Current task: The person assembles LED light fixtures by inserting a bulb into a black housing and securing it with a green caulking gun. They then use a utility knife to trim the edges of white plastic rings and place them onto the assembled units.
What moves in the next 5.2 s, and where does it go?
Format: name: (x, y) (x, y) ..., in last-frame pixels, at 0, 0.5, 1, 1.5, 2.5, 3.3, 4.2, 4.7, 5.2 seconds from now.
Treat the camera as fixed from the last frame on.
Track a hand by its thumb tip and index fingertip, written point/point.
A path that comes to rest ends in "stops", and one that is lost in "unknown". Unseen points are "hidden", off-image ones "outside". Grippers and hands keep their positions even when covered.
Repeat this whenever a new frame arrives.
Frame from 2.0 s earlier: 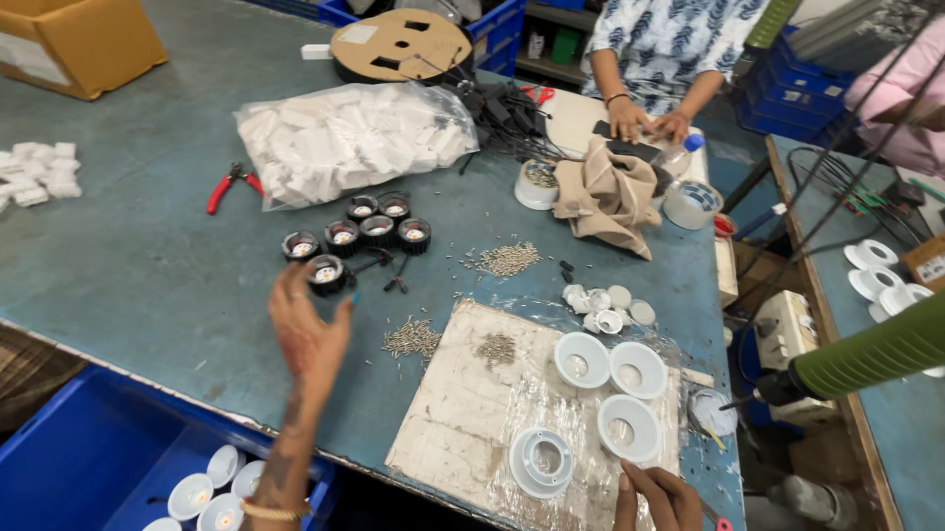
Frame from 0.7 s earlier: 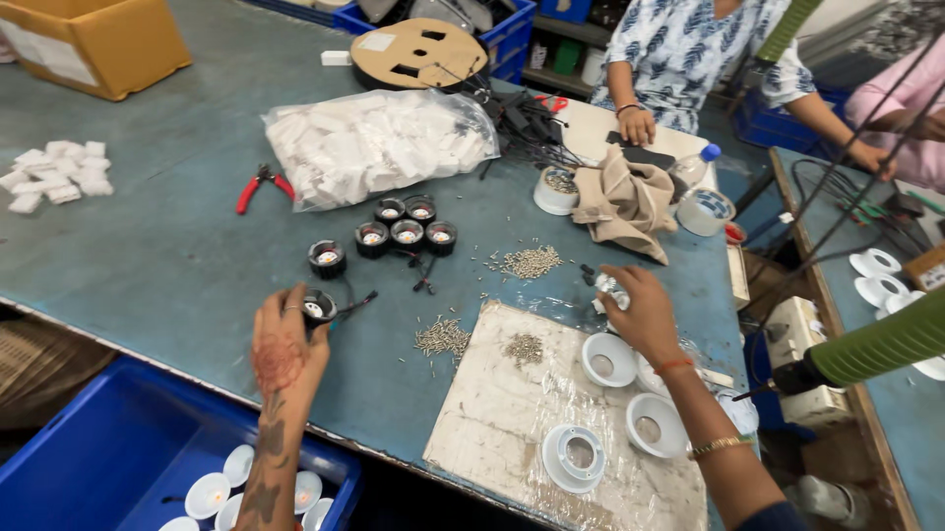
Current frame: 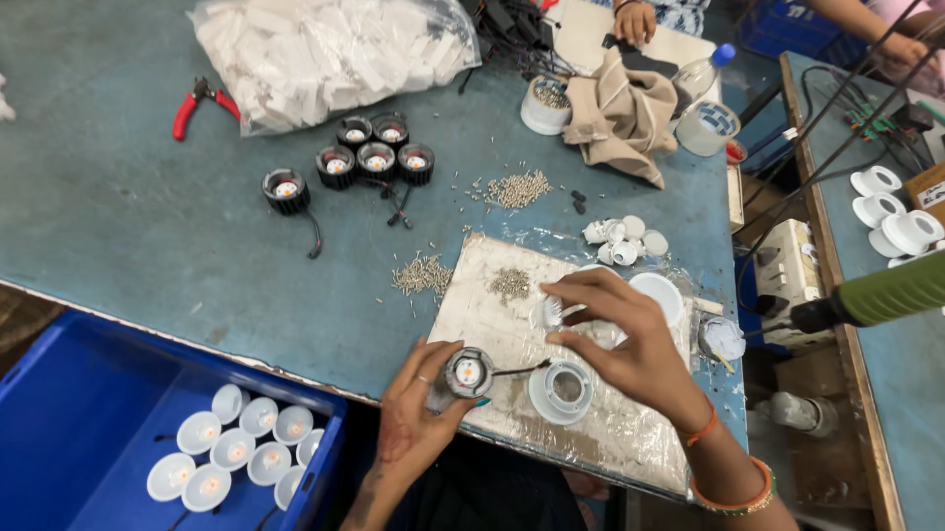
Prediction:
black finned LED housing with cable: (468, 372) (466, 371) (467, 372) (466, 374) (467, 374) (471, 376) (469, 368) (510, 385) (526, 385)
small silver reflector cup: (549, 313) (470, 367) (469, 368) (468, 370) (469, 369) (471, 372) (470, 366) (512, 391) hidden
left hand: (478, 399)/(457, 344) (485, 391)/(454, 345) (485, 391)/(452, 344) (487, 395)/(452, 345) (479, 412)/(467, 376) (478, 402)/(468, 383) (477, 390)/(464, 371) (511, 404)/(492, 389) (507, 414)/(515, 346)
right hand: (551, 339)/(542, 288) (488, 386)/(457, 352) (485, 383)/(456, 359) (488, 387)/(454, 365) (476, 361)/(474, 342) (478, 365)/(477, 346) (496, 342)/(496, 326) (527, 396)/(519, 360) (548, 413)/(551, 384)

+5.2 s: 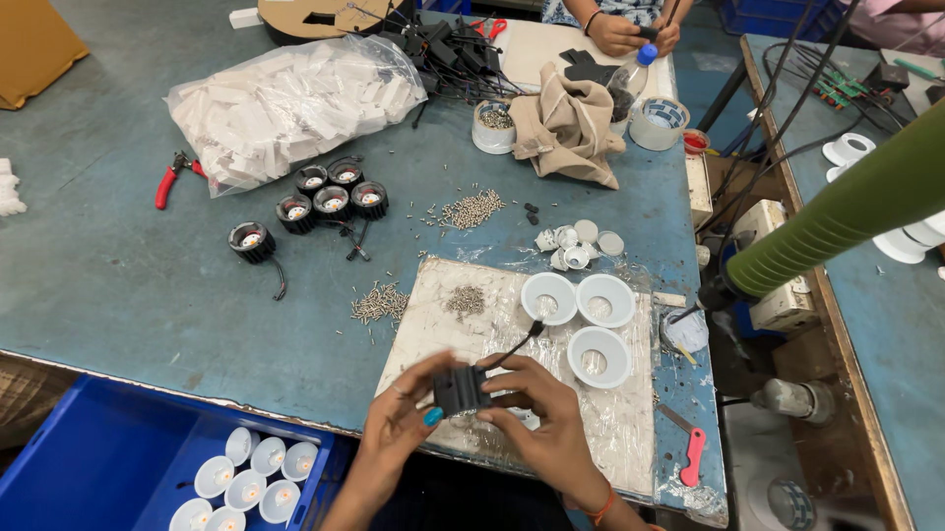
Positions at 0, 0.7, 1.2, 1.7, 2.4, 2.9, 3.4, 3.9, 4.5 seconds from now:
black finned LED housing with cable: (459, 389) (505, 389) (505, 389) (518, 392) (519, 389) (516, 390) (512, 390) (503, 385) (502, 390)
white plastic trim ring: hidden (518, 399) (520, 399) (522, 401) (518, 399) (522, 400) (522, 397) (491, 394) (491, 400)
left hand: (442, 420)/(448, 353) (504, 419)/(513, 359) (506, 417)/(517, 363) (511, 421)/(530, 368) (521, 416)/(525, 361) (518, 416)/(518, 358) (517, 416)/(515, 360) (515, 421)/(479, 333) (512, 413)/(484, 340)
right hand: (485, 415)/(486, 386) (502, 436)/(548, 364) (508, 423)/(547, 342) (500, 420)/(558, 335) (512, 420)/(570, 334) (508, 419)/(572, 336) (514, 430)/(570, 344) (515, 416)/(512, 371) (508, 421)/(502, 381)

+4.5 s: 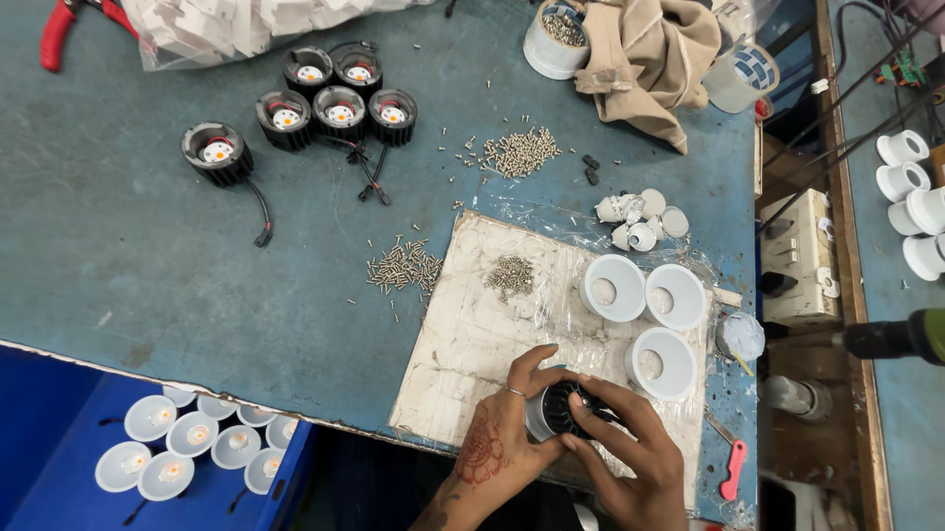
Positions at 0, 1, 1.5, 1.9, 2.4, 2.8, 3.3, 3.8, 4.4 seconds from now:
black finned LED housing with cable: (567, 409) (569, 411) (582, 426) stops
white plastic trim ring: (548, 414) (544, 420) (565, 431) stops
green electric screwdriver: (912, 336) (912, 336) (912, 336) outside outside outside outside outside outside
left hand: (576, 437)/(549, 344) (578, 448)/(571, 376) (570, 437)/(577, 353) (514, 311)/(510, 299) (515, 286)/(518, 274) (532, 312)/(531, 297) (528, 333)/(540, 338) (562, 353)/(573, 373) (562, 358)/(566, 402)
right hand: (567, 443)/(571, 401) (622, 412)/(618, 369) outside outside outside outside outside outside outside

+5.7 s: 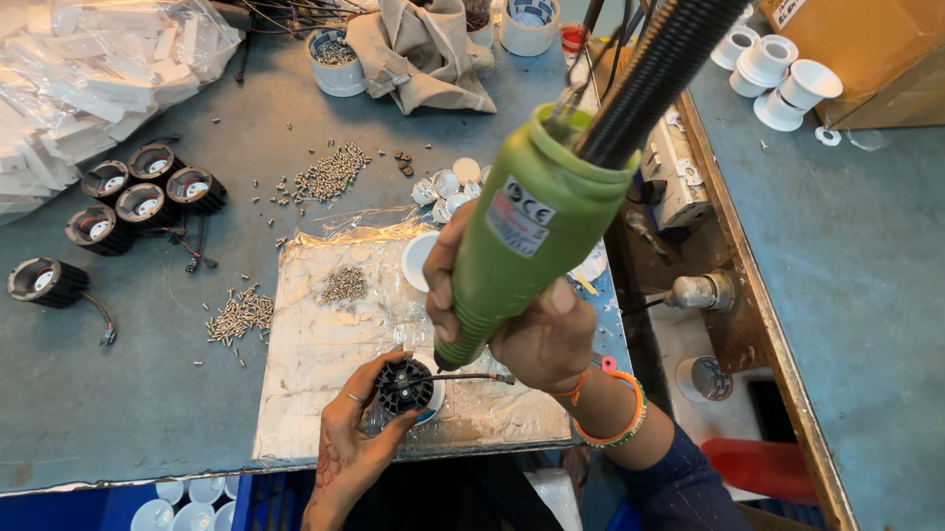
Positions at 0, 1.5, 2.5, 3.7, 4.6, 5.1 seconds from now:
green electric screwdriver: (524, 236) (466, 244) (449, 271) (429, 242) (411, 285) (437, 292)
right hand: (557, 286)/(452, 241) (508, 287)/(410, 252) (496, 325)/(412, 267) (480, 286)/(409, 253) (461, 346)/(422, 246) (480, 344)/(412, 273)

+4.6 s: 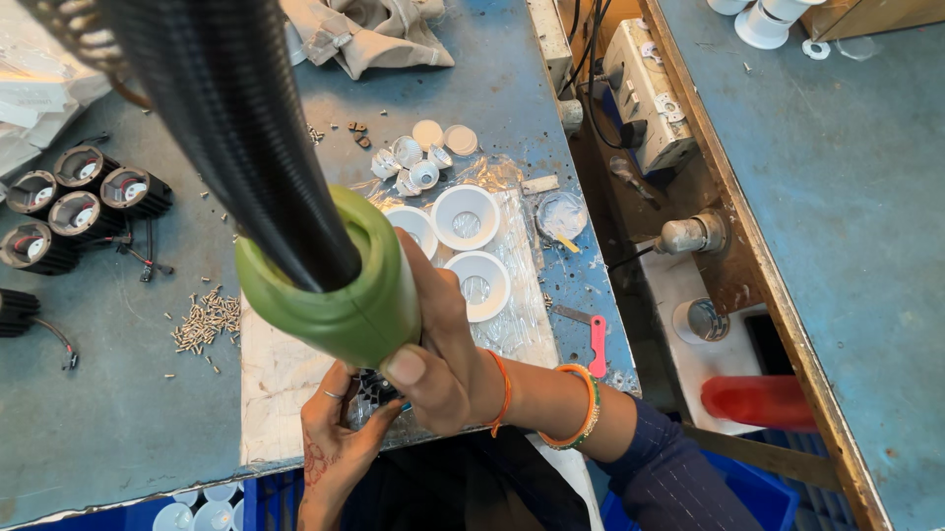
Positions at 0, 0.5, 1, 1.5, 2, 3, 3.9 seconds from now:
green electric screwdriver: (337, 288) (373, 290) (416, 299) (404, 315) (651, 206) (513, 278) (348, 361)
left hand: (400, 401)/(377, 350) (401, 399)/(379, 352) (408, 403)/(384, 350) (407, 410)/(381, 354) (407, 426)/(357, 355) (283, 370)/(288, 361) (297, 422)/(303, 393)
right hand: (398, 356)/(352, 237) (422, 349)/(347, 268) (452, 365)/(367, 305) (443, 377)/(355, 320) (725, 269)/(568, 211) (676, 357)/(453, 257) (465, 449)/(277, 329)

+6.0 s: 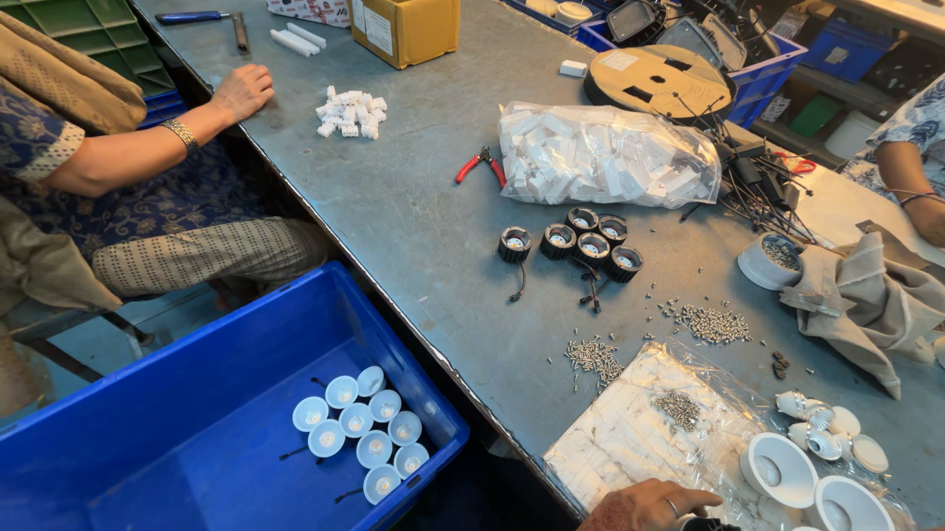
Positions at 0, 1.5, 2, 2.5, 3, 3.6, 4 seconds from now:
black finned LED housing with cable: (706, 525) outside outside outside outside stops
left hand: (694, 527)/(714, 496) outside/(719, 521) outside/(717, 522) outside/(720, 522) outside/(721, 519) outside/(717, 523) outside/(717, 529)

